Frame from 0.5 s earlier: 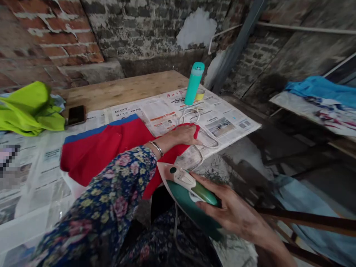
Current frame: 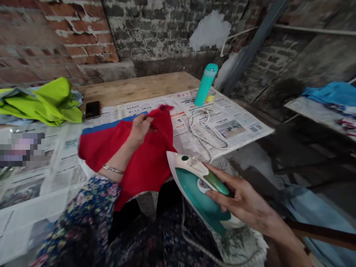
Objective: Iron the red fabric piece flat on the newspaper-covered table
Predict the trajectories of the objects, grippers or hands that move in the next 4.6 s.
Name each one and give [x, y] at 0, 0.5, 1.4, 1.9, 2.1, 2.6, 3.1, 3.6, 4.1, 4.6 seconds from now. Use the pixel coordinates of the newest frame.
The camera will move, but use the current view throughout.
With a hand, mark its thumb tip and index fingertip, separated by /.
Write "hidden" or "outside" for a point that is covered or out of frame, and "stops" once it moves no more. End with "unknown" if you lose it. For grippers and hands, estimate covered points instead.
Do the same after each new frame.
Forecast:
white and teal corded iron: [203, 190] [181, 157] [145, 147] [134, 120] [136, 134] [132, 131] [143, 126] [151, 128] [149, 139] [132, 142]
right hand: [203, 189]/[195, 164] [170, 153]/[174, 130] [141, 145]/[130, 133] [129, 116]/[121, 112] [132, 130]/[120, 124] [131, 127]/[119, 121] [138, 122]/[132, 118] [146, 121]/[145, 120] [143, 134]/[139, 128] [129, 139]/[118, 132]

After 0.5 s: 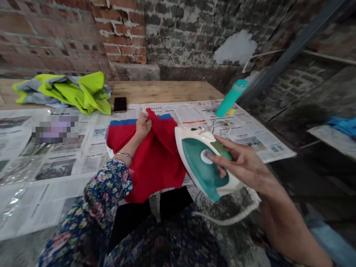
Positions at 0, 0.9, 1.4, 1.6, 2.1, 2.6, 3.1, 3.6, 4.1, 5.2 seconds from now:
white and teal corded iron: [210, 162] [170, 146] [160, 118] [162, 132] [157, 129] [169, 126] [175, 129] [174, 139] [157, 139] [172, 135]
right hand: [204, 155]/[203, 134] [168, 143]/[157, 130] [157, 114]/[149, 109] [160, 128]/[149, 120] [157, 125]/[146, 118] [165, 121]/[159, 117] [172, 121]/[171, 120] [170, 133]/[165, 127] [156, 136]/[145, 127] [169, 131]/[163, 122]

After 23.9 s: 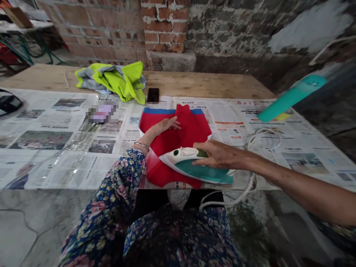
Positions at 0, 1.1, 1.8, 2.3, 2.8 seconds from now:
white and teal corded iron: [196, 165] [223, 186] [204, 153] [195, 136] [183, 109]
left hand: [178, 117]/[182, 126] [184, 132]/[184, 132] [193, 175]/[194, 157] [195, 177]/[195, 158] [198, 180]/[197, 159]
right hand: [192, 164]/[197, 160] [220, 181]/[221, 176] unknown

